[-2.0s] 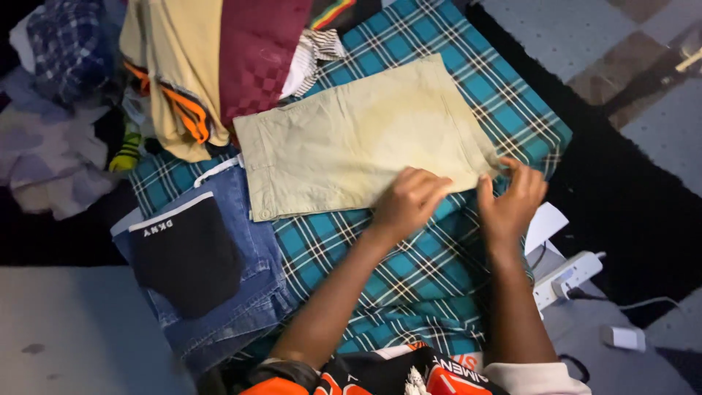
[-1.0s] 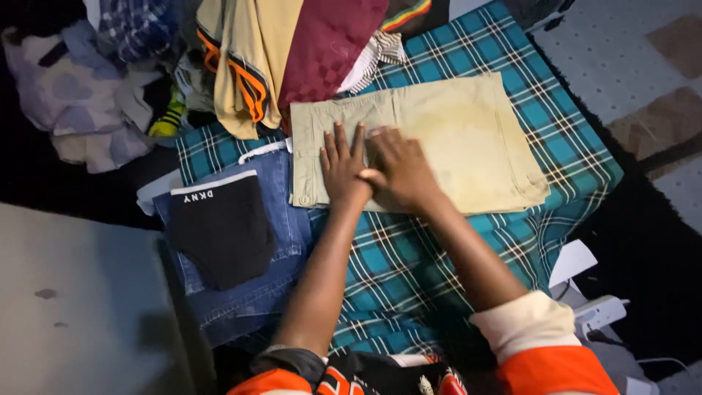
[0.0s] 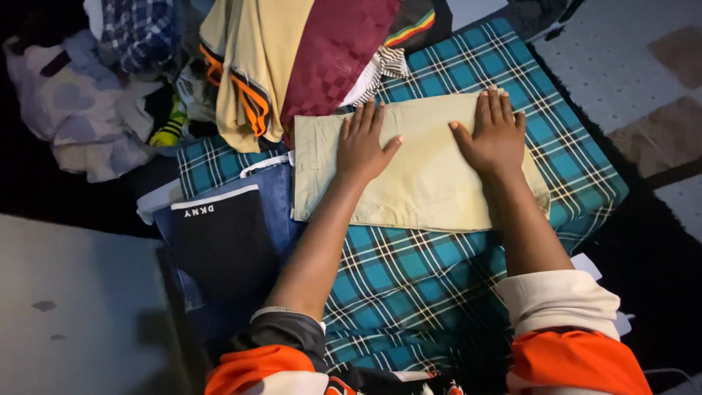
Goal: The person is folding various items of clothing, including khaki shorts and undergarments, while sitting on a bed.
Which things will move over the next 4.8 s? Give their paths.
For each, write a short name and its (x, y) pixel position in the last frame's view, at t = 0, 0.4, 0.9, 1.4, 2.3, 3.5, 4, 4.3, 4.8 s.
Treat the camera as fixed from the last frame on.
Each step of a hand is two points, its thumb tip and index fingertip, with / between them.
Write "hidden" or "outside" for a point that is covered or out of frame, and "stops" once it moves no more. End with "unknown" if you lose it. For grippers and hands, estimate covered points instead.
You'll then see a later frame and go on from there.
left hand: (403, 140)/(384, 104) (400, 138)/(381, 102) (399, 136)/(380, 99) (402, 134)/(381, 97) (402, 134)/(381, 97) (327, 160)/(295, 151) (333, 172)/(292, 150) (324, 178)/(297, 171) (323, 172)/(306, 178)
right hand: (452, 123)/(488, 90) (409, 145)/(437, 114) (439, 175)/(476, 141) (526, 179)/(576, 163) (474, 162)/(517, 135) (394, 198)/(417, 164) stops

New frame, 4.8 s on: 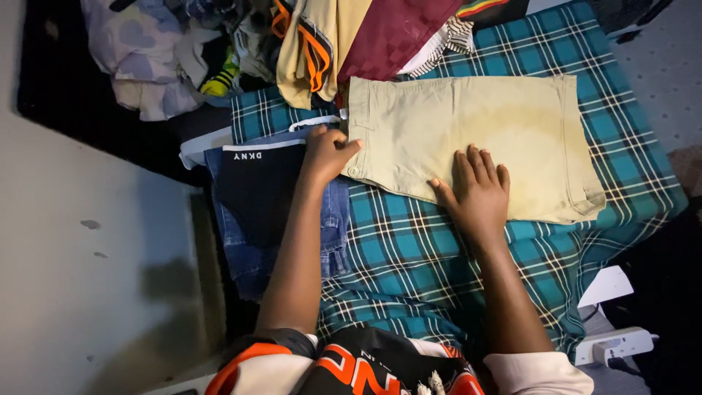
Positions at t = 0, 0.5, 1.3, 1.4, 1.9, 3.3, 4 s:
khaki shorts: (472, 145) (472, 145) (466, 165) (470, 162) (490, 159) (494, 161) (486, 157)
left hand: (361, 147)/(342, 151) (357, 148)/(344, 133) (385, 184)/(375, 142) (388, 188)/(378, 145) (480, 191)/(481, 142) (457, 232)/(471, 199) (473, 219)/(473, 198)
right hand: (434, 181)/(462, 152) (411, 208)/(442, 158) (486, 146)/(457, 106) (459, 134)/(439, 114) (452, 124)/(434, 112) (543, 144)/(544, 124) (515, 131)/(535, 102)

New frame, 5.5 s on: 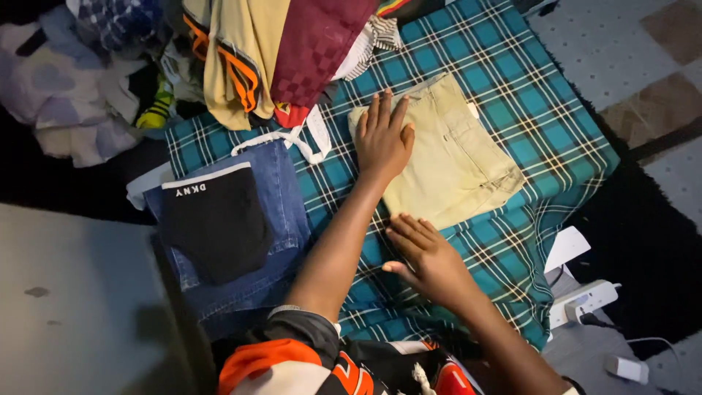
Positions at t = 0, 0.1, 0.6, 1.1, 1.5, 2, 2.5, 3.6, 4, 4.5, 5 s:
khaki shorts: (439, 154) (439, 154) (439, 154) (439, 154) (439, 154) (439, 154) (439, 154) (436, 153) (440, 148) (473, 188) (429, 187)
left hand: (410, 124)/(404, 95) (410, 123)/(404, 94) (410, 124)/(405, 94) (412, 126)/(405, 95) (413, 127)/(406, 95) (402, 120)/(394, 92) (398, 123)/(392, 93) (417, 207)/(395, 173) (421, 201)/(412, 170) (370, 191)/(356, 146) (361, 168)/(360, 158)
right hand: (384, 266)/(392, 218) (386, 259)/(403, 209) (440, 165)/(470, 127) (424, 98)/(461, 46) (410, 114)/(435, 74) (408, 118)/(438, 72) (451, 145)/(486, 107) (485, 189)/(531, 150) (451, 198)/(431, 163) (523, 190)/(519, 159) (486, 158)/(480, 144)

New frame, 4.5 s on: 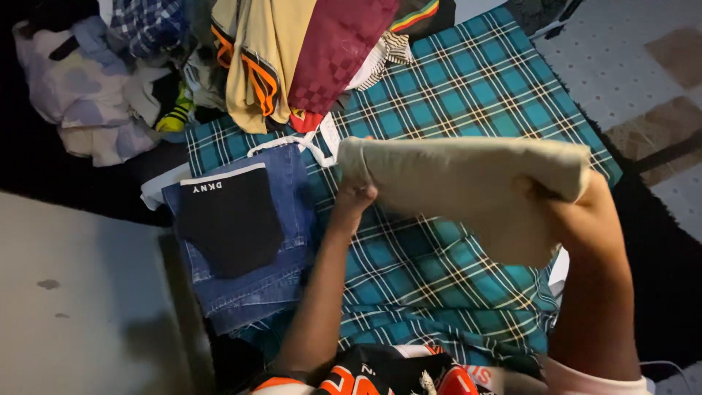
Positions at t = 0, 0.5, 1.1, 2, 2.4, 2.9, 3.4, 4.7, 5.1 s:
khaki shorts: (472, 187) (431, 191) (433, 175) (428, 179) (429, 179) (423, 177) (429, 172) stops
left hand: (375, 189)/(363, 148) (367, 171)/(365, 162) (370, 155)/(347, 128) (370, 140)/(363, 123) (364, 124)/(350, 122) (356, 130)/(352, 125) (403, 135)/(397, 108) (222, 211)/(205, 199) (238, 214)/(197, 204)
right hand: (518, 190)/(515, 162) (485, 165)/(480, 153) (480, 148)/(502, 125) (463, 135)/(494, 116) (479, 117)/(498, 115) (484, 115)/(494, 124) (436, 126)/(463, 103) (464, 143)/(503, 117) (467, 144)/(504, 121)

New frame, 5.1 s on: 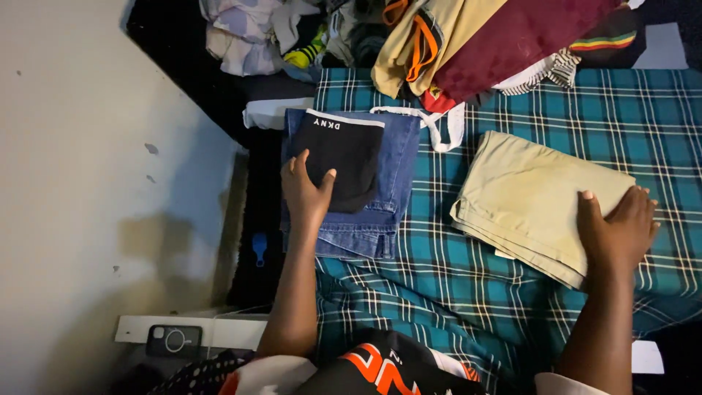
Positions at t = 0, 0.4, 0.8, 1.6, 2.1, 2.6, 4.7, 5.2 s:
khaki shorts: (540, 206) (540, 206) (540, 206) (540, 206) (540, 206) (531, 204) (324, 136) (348, 167)
black DKNY underwear: (338, 160) (340, 160) (339, 160) (375, 166) (520, 247) (666, 286) hidden hidden
left hand: (331, 172)/(302, 149) (325, 161)/(292, 157) (328, 163)/(323, 164) (358, 183)/(362, 168) (473, 235)/(479, 221) (460, 169)/(467, 173) (254, 142)/(274, 134) (290, 156)/(300, 158)
right hand: (582, 195)/(634, 187) (586, 196)/(640, 186) (613, 206)/(649, 199) (455, 241)/(440, 216) (562, 256)/(541, 234) outside unknown

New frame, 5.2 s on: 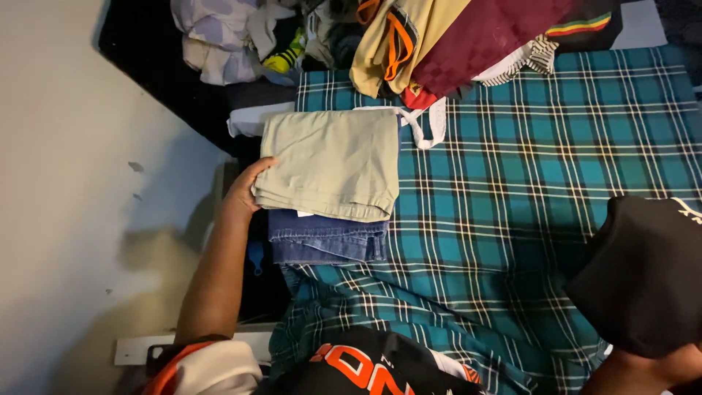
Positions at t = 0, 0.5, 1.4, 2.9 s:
black DKNY underwear: hidden hidden (527, 232) (325, 159)
left hand: (272, 159)/(283, 160) (315, 134)/(280, 89) (465, 221)/(471, 229) (300, 156)/(311, 150)

